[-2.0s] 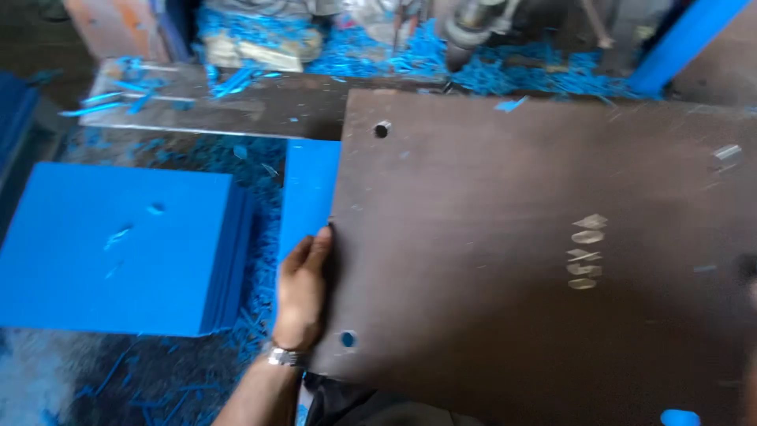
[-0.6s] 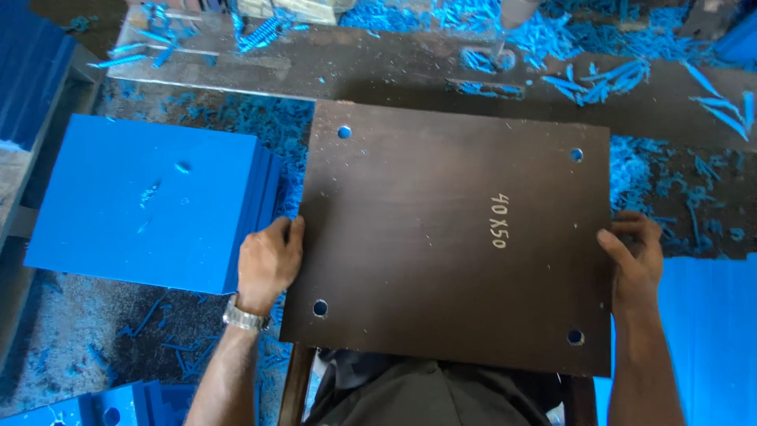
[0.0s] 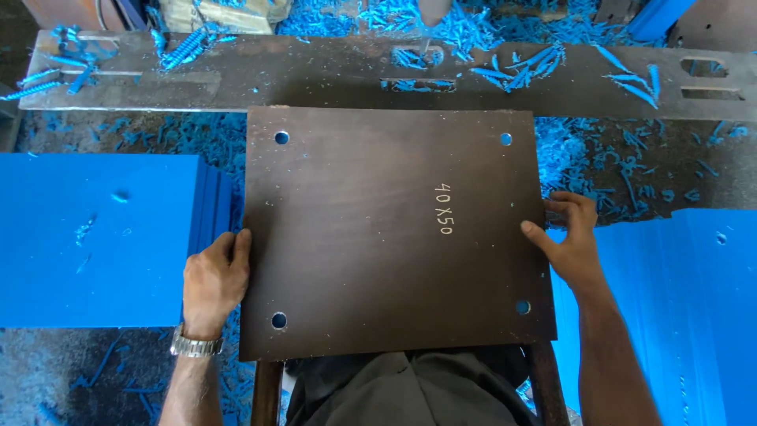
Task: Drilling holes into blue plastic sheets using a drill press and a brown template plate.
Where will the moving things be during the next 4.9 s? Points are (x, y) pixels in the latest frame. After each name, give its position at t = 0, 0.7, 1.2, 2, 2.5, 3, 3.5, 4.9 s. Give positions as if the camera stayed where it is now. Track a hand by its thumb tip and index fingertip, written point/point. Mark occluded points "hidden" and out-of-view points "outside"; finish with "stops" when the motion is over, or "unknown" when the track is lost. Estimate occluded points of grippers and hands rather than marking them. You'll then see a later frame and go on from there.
brown 40x50 template plate with blue sheets: (396, 230) (390, 225) (422, 219) (374, 222) (366, 207) (366, 197) (356, 215) (357, 207)
left hand: (244, 232)/(237, 255) (238, 225)/(233, 255) (200, 219)/(197, 248) (242, 255)/(238, 282) (301, 288)/(266, 281) (361, 370)/(348, 353) (229, 273)/(212, 264) (250, 297)/(220, 279)
right hand: (528, 226)/(548, 206) (515, 248)/(538, 212) (534, 249)/(551, 222) (519, 212)/(511, 214) (505, 194)/(497, 196) (509, 192)/(498, 197) (530, 141)/(539, 154) unknown

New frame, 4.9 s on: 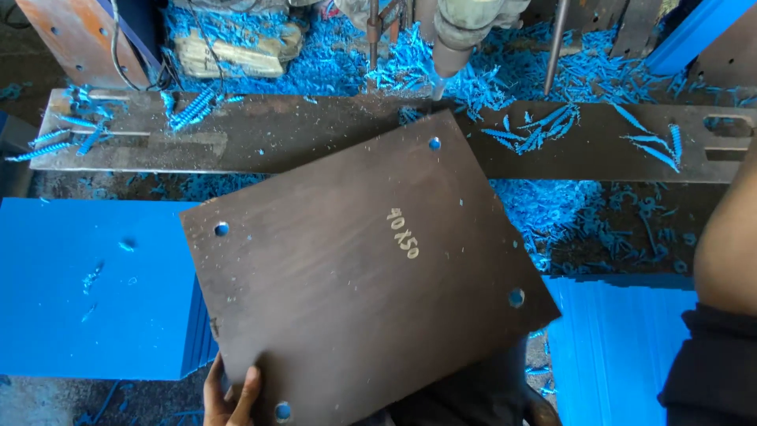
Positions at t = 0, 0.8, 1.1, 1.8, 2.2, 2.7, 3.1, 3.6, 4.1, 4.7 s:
brown 40x50 template plate with blue sheets: (364, 270) (366, 249) (373, 247) (369, 253) stops
drill press feed lever: hidden hidden (664, 13) (608, 70) (592, 70) (568, 72) (563, 71) (561, 70) (559, 65) (552, 61)
left hand: (254, 371)/(226, 349) (245, 323)/(209, 307) (372, 187)/(339, 145) (406, 167)/(363, 113) stops

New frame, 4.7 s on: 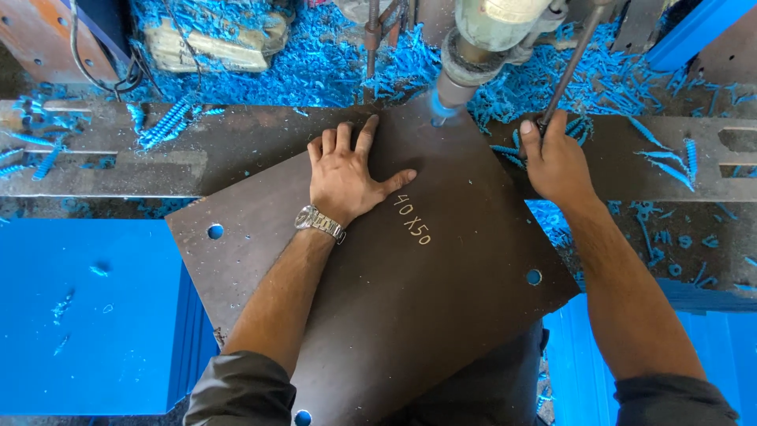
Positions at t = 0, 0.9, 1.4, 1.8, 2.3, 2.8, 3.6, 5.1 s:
drill press feed lever: (572, 64) (571, 56) (569, 48) (566, 41) (586, 16) (604, 10) (628, 26) hidden
right hand: (526, 124)/(546, 121) (522, 108)/(560, 97) (522, 90)/(561, 78) (521, 74)/(567, 58) (523, 69)/(566, 43) (508, 45)/(515, 24) (576, 14)/outside unknown

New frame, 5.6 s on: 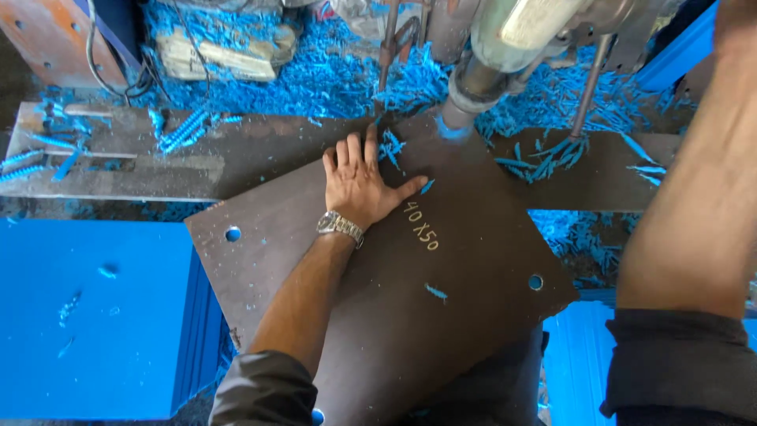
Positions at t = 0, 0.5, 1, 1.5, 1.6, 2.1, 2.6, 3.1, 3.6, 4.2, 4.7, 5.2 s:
brown 40x50 template plate with blue sheets: (384, 266) (383, 266) (381, 264) (378, 265) (382, 271) (383, 274) (392, 271) (382, 288) (301, 268) (305, 265) (333, 290) (375, 286)
drill press feed lever: hidden (656, 4) (653, 2) (656, 27) (663, 26) (625, 32) (631, 93) stops
left hand: (427, 183)/(369, 123) (427, 186)/(369, 121) (425, 184)/(366, 116) (426, 184)/(367, 115) (426, 185)/(365, 115) (428, 189)/(370, 117) (432, 204)/(388, 136) outside/(384, 420) (142, 357)/(88, 353) (209, 338)/(131, 324) (207, 344)/(185, 306) (252, 303)/(233, 267)

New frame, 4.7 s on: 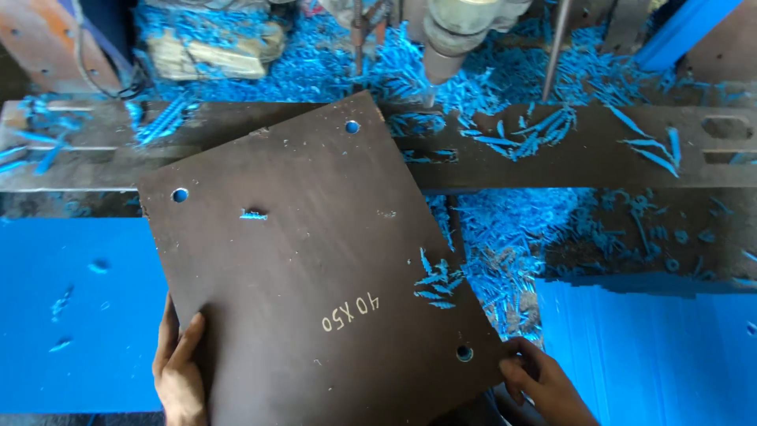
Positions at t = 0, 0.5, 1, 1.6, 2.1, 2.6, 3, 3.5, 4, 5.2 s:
brown 40x50 template plate with blue sheets: (317, 270) (356, 263) (364, 260) (379, 259) (371, 254) (372, 257) (373, 257) (373, 257) (373, 256) (377, 260)
drill press feed lever: (556, 50) (556, 50) (556, 50) (556, 50) (641, 18) (563, 71) (549, 69) (542, 66) (541, 65) (539, 48)
left hand: (197, 317)/(176, 286) (237, 276)/(219, 247) (244, 275)/(225, 247) (331, 143)/(292, 99) (353, 142)/(306, 104) stops
right hand: (504, 361)/(502, 353) (512, 352)/(508, 355) (522, 336)/(514, 332) (659, 144)/(658, 138) (722, 50)/(685, 62) (542, 143)/(547, 132) (522, 131)/(528, 127) (509, 119)/(520, 123) (503, 114)/(524, 113) (500, 76)/(533, 67)

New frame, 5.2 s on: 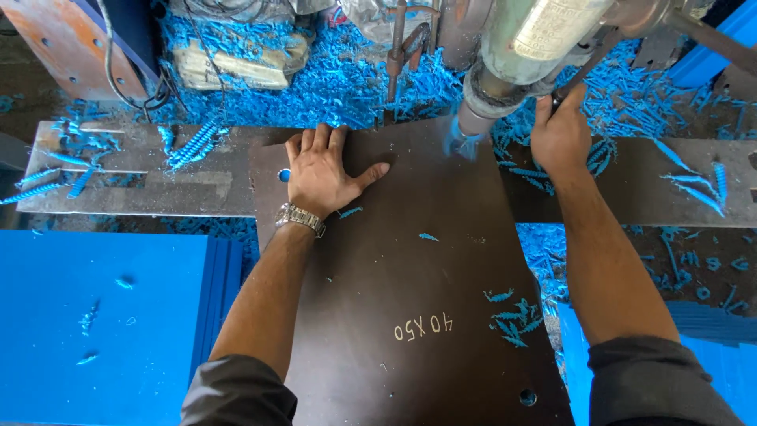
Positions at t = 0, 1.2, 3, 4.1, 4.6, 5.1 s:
drill press feed lever: (588, 65) (630, 45) hidden hidden hidden (666, 21)
right hand: (542, 95)/(579, 85) (515, 72)/(529, 49) unknown

